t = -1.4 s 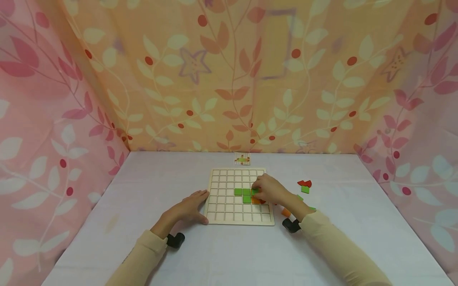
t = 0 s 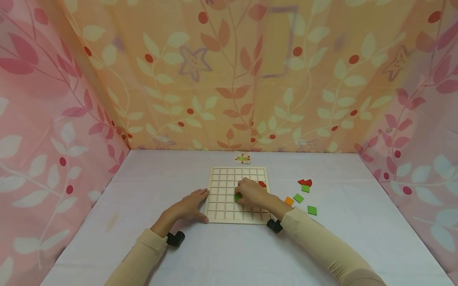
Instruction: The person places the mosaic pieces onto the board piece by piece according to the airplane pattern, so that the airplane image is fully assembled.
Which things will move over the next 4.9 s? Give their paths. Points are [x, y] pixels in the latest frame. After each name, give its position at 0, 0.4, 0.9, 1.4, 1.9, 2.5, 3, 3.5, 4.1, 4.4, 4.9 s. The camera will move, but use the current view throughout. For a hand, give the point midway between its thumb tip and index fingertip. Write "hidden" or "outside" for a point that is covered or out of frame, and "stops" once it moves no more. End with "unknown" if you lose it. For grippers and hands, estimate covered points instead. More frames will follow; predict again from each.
green square tile: [298, 198] [298, 198] [298, 198] hidden hidden [299, 198] [300, 199] [292, 196] [275, 191] [266, 190] [250, 188]
right hand: [235, 201] [235, 201] [244, 198] [264, 195] [286, 197] [297, 202] [298, 203] [291, 198] [274, 193] [262, 192] [247, 189]

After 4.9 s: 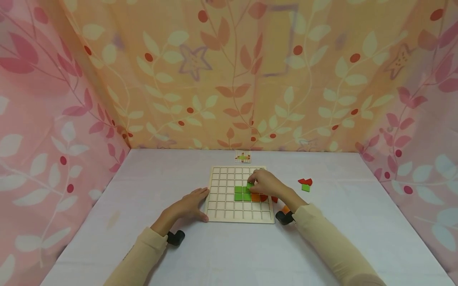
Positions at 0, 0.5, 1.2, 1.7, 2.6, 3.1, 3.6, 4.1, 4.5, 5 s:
green square tile: [250, 187] [237, 187] [229, 189] stops
right hand: [247, 188] [234, 189] [227, 191] [227, 191] [247, 189] [258, 191] [273, 192] [292, 200] [305, 208] [312, 213]

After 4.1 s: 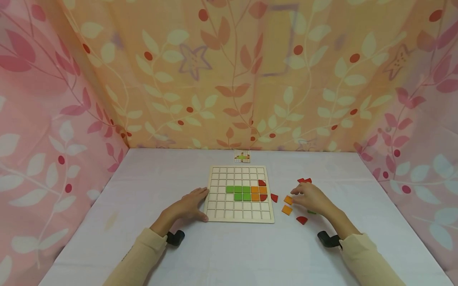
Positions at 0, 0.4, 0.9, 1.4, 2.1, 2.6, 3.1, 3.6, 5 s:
green square tile: [312, 211] [312, 210] [311, 208] [311, 209] [301, 204] [280, 196] [260, 193] [245, 191] [230, 196]
right hand: [291, 199] [304, 208] [312, 213] [312, 212] [301, 207] [279, 199] [258, 196] [245, 194] [229, 200]

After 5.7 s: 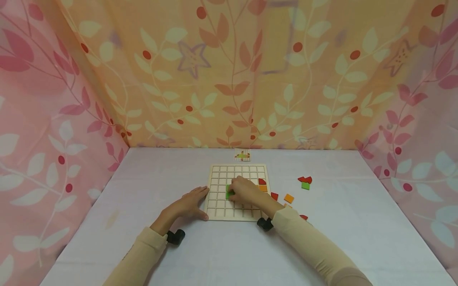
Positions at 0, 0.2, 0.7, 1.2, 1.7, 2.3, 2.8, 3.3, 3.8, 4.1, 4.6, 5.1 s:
green square tile: [306, 186] [306, 186] [306, 186] [306, 186] [305, 185] [305, 185] [307, 186] [306, 187] [306, 187] [306, 187] [298, 185] [275, 182]
right hand: [228, 199] [231, 196] [252, 190] [272, 186] [284, 185] [300, 188] [303, 190] [305, 190] [305, 190] [305, 190] [298, 188] [274, 184]

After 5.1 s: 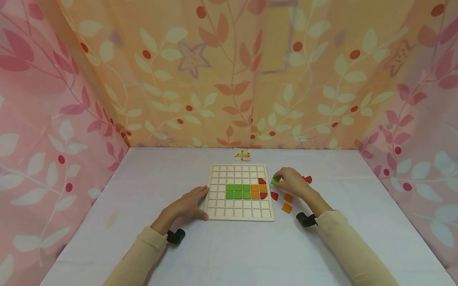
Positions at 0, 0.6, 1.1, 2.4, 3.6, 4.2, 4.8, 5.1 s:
green square tile: [275, 181] [248, 182] [232, 187] [221, 194] stops
right hand: [274, 184] [246, 185] [230, 190] [218, 197] [257, 179] [289, 180] [299, 181] [301, 180]

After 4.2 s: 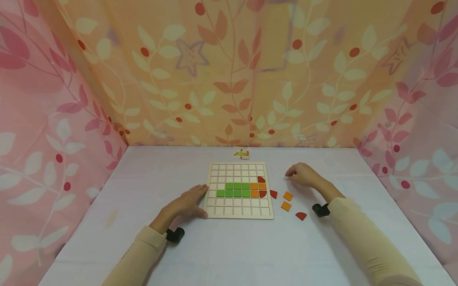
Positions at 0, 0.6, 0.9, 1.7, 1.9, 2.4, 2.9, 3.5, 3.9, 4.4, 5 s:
red quarter-circle tile: [301, 176] [301, 175] [301, 174] [307, 176] [307, 176] [299, 172] [286, 170] [271, 168] [258, 168] [245, 171] [233, 174]
right hand: [288, 178] [298, 179] [300, 178] [307, 178] [307, 178] [298, 175] [285, 172] [269, 171] [257, 171] [243, 174] [232, 177]

